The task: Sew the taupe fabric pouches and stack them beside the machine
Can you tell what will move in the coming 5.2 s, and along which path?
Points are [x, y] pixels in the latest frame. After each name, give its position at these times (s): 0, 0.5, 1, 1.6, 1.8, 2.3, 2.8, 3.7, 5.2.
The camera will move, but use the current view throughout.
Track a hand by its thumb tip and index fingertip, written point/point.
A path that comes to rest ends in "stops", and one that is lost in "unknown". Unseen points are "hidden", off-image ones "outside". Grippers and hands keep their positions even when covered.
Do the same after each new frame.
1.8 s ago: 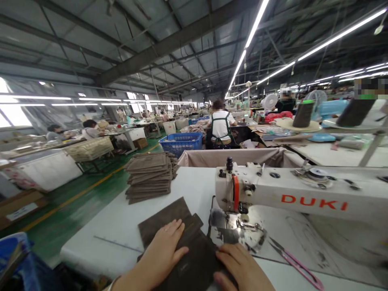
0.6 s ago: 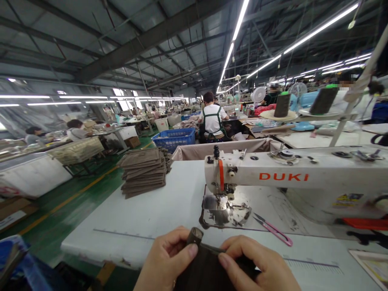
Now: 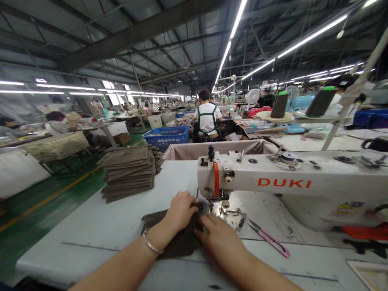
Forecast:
taupe fabric pouch: [175, 232] [182, 222] [185, 222] [186, 220] [185, 221] [185, 220] [185, 221] [188, 210] [188, 209]
left hand: [197, 210]/[197, 209] [204, 219]/[213, 212] [205, 220]/[216, 217] [205, 216]/[215, 213] [204, 217]/[215, 214] [206, 236]/[216, 227] [203, 235]/[218, 223] [208, 226]/[216, 226] [212, 223]/[216, 230]
right hand: [201, 240]/[197, 238] [214, 236]/[208, 227] [215, 233]/[210, 229] [213, 236]/[210, 228] [212, 238]/[209, 231] [237, 222]/[231, 217] [218, 242]/[218, 248] [222, 238]/[213, 234] [227, 242]/[214, 234]

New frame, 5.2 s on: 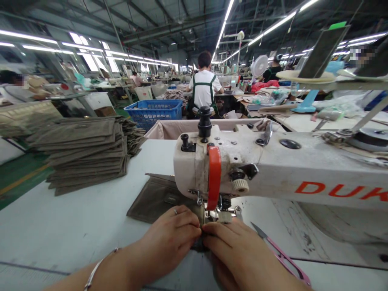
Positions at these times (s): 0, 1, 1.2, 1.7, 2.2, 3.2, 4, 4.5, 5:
taupe fabric pouch: [167, 209] [167, 186] [168, 186] [173, 243] [175, 243] [171, 249] [175, 247] [178, 246] [176, 243]
left hand: [199, 231]/[206, 240] [196, 203]/[199, 206] [195, 202]/[201, 204] [188, 229]/[202, 226] [170, 226]/[169, 200] [166, 225]/[177, 217] [191, 226]/[212, 225] [193, 239]/[204, 237] [183, 290]/[200, 263]
right hand: [219, 254]/[201, 243] [212, 234]/[202, 219] [212, 234]/[202, 218] [216, 238]/[199, 226] [214, 234]/[204, 230] [199, 247]/[195, 241] [200, 256]/[197, 242] [200, 256]/[201, 245] outside/[204, 274]

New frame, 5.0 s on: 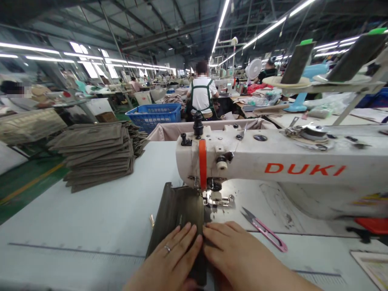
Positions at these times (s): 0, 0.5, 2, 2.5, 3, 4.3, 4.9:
taupe fabric pouch: [179, 228] [179, 231] [179, 231] [179, 212] [180, 197] [177, 178] [166, 228]
left hand: [186, 264]/[200, 242] [169, 268]/[189, 256] [190, 283]/[197, 290] [190, 256]/[199, 260] [189, 227]/[202, 234] [192, 197]/[202, 196] [192, 247]/[204, 233]
right hand: [208, 267]/[203, 251] outside/[200, 282] [212, 290]/[202, 289] unknown

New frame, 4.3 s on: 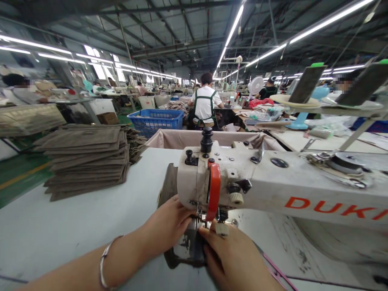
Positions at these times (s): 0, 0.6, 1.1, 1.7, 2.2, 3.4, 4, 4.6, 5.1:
taupe fabric pouch: [175, 192] [156, 256] [158, 256] [158, 256] [157, 256] [166, 204] [176, 196] [163, 209] [164, 204]
left hand: [190, 218]/[201, 216] [185, 285]/[202, 267] [182, 283]/[193, 271] [185, 289]/[199, 272] [190, 290]/[201, 276] [192, 230]/[200, 226] [188, 224]/[194, 224] [197, 226]/[200, 232] [195, 222]/[199, 226]
right hand: [211, 247]/[198, 235] [221, 261]/[204, 264] [220, 264]/[200, 253] [216, 274]/[202, 277] [219, 265]/[198, 260] [218, 245]/[206, 236] [219, 230]/[219, 236] [211, 237]/[206, 242] [211, 230]/[204, 232]

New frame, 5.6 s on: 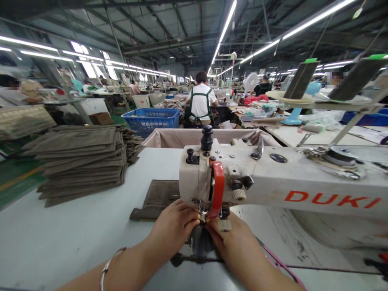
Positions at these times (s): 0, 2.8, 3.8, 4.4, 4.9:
taupe fabric pouch: hidden [121, 264] outside outside outside
left hand: [196, 218]/[200, 222] [114, 267]/[121, 249] outside unknown

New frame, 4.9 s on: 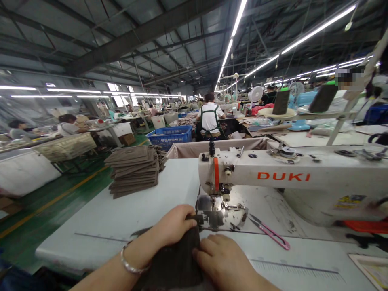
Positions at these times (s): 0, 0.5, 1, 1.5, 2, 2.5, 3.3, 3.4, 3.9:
taupe fabric pouch: [173, 255] [187, 223] [186, 216] [187, 214] [187, 212] [186, 213] [188, 212] [188, 214] [188, 206]
left hand: [193, 223]/[194, 224] [206, 213]/[212, 211] [206, 212]/[216, 208] [204, 212]/[218, 209] [203, 211]/[216, 209] [207, 217]/[215, 210] [204, 224]/[217, 217] [204, 230]/[220, 224] [209, 223]/[219, 217]
right hand: [200, 262]/[197, 261] [219, 234]/[213, 230] [217, 232]/[212, 228] [214, 233]/[213, 232] [213, 227]/[211, 230] [218, 234]/[212, 230] [219, 238]/[212, 238] [218, 239]/[215, 243] [219, 233]/[214, 233]

